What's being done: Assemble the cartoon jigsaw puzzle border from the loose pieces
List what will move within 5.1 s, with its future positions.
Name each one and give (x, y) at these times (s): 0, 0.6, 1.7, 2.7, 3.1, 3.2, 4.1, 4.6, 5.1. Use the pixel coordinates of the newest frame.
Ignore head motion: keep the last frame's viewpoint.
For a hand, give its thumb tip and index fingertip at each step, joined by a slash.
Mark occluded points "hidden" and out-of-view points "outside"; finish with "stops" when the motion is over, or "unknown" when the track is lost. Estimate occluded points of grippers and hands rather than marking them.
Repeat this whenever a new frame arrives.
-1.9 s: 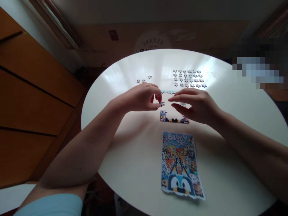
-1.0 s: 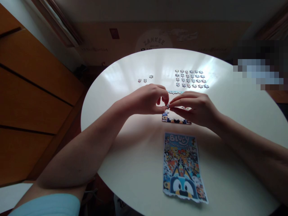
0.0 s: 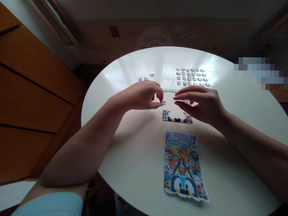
small white and blue jigsaw edge piece: (163, 103) (151, 108) stops
left hand: (160, 105)/(161, 104) (147, 110)/(147, 109) (147, 108)/(147, 109) (144, 72)/(146, 80) (144, 73)/(145, 79) (144, 73)/(145, 79) (143, 75)/(145, 83) (141, 98)/(145, 100) (148, 110)/(149, 110)
right hand: (178, 104)/(174, 103) (189, 94)/(186, 94) (189, 95)/(186, 95) (202, 85)/(195, 102) (201, 89)/(198, 105) (201, 90)/(199, 105) (204, 84)/(197, 99) (200, 86)/(196, 101) (195, 89)/(192, 104)

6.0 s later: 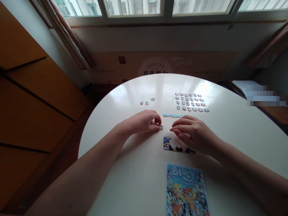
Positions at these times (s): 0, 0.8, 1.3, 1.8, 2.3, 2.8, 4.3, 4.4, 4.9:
small white and blue jigsaw edge piece: (161, 128) (166, 127) (167, 128) (168, 129) (169, 129) (168, 132) stops
left hand: (160, 129)/(160, 127) (163, 128)/(165, 128) (163, 128)/(164, 129) (160, 129)/(161, 130) (160, 132)/(161, 133) (161, 132)/(160, 133) (164, 137)/(157, 132) stops
right hand: (176, 132)/(171, 134) (173, 131)/(167, 130) (172, 132)/(167, 132) (173, 130)/(171, 130) (172, 129)/(172, 131) (170, 132)/(171, 133) (172, 138)/(169, 142) (172, 138)/(171, 143) (175, 132)/(174, 136)

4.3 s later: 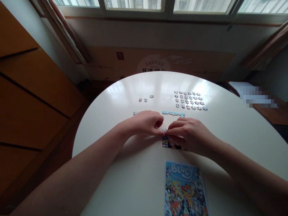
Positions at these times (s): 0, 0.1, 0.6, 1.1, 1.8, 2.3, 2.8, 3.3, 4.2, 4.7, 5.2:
left hand: (163, 135)/(156, 129) (162, 134)/(156, 129) (164, 136)/(156, 129) (161, 126)/(152, 126) (164, 121)/(157, 125) (163, 119)/(159, 123) (166, 115)/(156, 121) (151, 96)/(150, 111) (126, 90)/(123, 100) (129, 102)/(130, 105) (133, 103)/(135, 100)
right hand: (171, 136)/(167, 140) (171, 135)/(170, 141) (174, 129)/(173, 133) (189, 114)/(186, 115) (201, 101)/(195, 117) (206, 102)/(201, 118) (222, 99)/(205, 114) (220, 99)/(202, 115) (204, 110)/(197, 120) stops

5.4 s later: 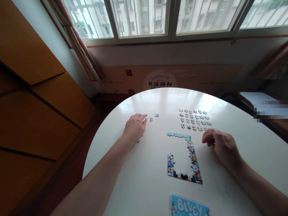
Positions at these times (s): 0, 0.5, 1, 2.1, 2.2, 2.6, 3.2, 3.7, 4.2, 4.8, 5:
small jigsaw edge piece with red patch: (146, 119) (146, 119) (146, 119) (143, 124) (143, 125) (157, 128) (176, 148) (177, 149) (175, 149) (172, 150) (171, 151)
left hand: (145, 121)/(147, 116) (139, 121)/(142, 116) (138, 121)/(143, 118) (141, 124)/(146, 125) (141, 124)/(144, 126) (155, 130)/(155, 131) (176, 149)/(175, 151) (177, 149)/(176, 150) (177, 149)/(175, 151) (168, 148)/(170, 149) (167, 151)/(167, 150)
right hand: (211, 132)/(205, 143) (210, 132)/(204, 143) (211, 131)/(205, 143) (211, 131)/(204, 143) (211, 131)/(205, 143) (208, 134)/(201, 147) (182, 152)/(177, 148) (182, 154)/(179, 151) (181, 153)/(176, 153) (177, 153)/(174, 156) (177, 154)/(174, 157)

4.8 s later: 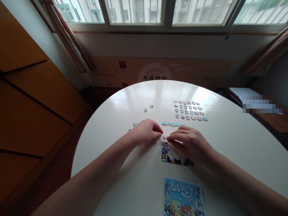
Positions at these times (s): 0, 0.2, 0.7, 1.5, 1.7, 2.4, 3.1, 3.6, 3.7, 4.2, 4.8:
left hand: (162, 137)/(164, 137) (160, 139)/(161, 139) (161, 142)/(160, 141) (164, 137)/(160, 139) (164, 138)/(160, 138) (164, 136)/(159, 137) (158, 140)/(153, 138) (155, 128)/(152, 129) (154, 127)/(153, 128) (156, 128)/(155, 129) (159, 136)/(152, 134)
right hand: (170, 141)/(167, 143) (170, 141)/(168, 145) (168, 142)/(167, 146) (168, 142)/(167, 145) (168, 142)/(168, 146) (171, 141)/(170, 143) (187, 129)/(184, 130) (191, 123)/(190, 123) (191, 123)/(189, 124) (190, 125)/(187, 126) (187, 127)/(185, 129)

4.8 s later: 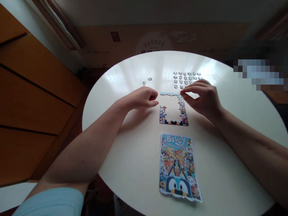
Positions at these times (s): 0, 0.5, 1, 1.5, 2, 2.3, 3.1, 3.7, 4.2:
left hand: (155, 104)/(148, 101) (151, 106)/(145, 103) (152, 107)/(145, 105) (152, 106)/(145, 104) (153, 107)/(147, 104) (153, 106)/(147, 103) (151, 93)/(142, 92) (129, 70)/(122, 79) (133, 83)/(136, 81)
right hand: (182, 93)/(180, 95) (178, 96)/(176, 98) (178, 98)/(176, 98) (179, 97)/(177, 97) (178, 96)/(177, 98) (180, 95)/(178, 97) (195, 85)/(193, 103) (192, 90)/(192, 105) (188, 88)/(187, 102)

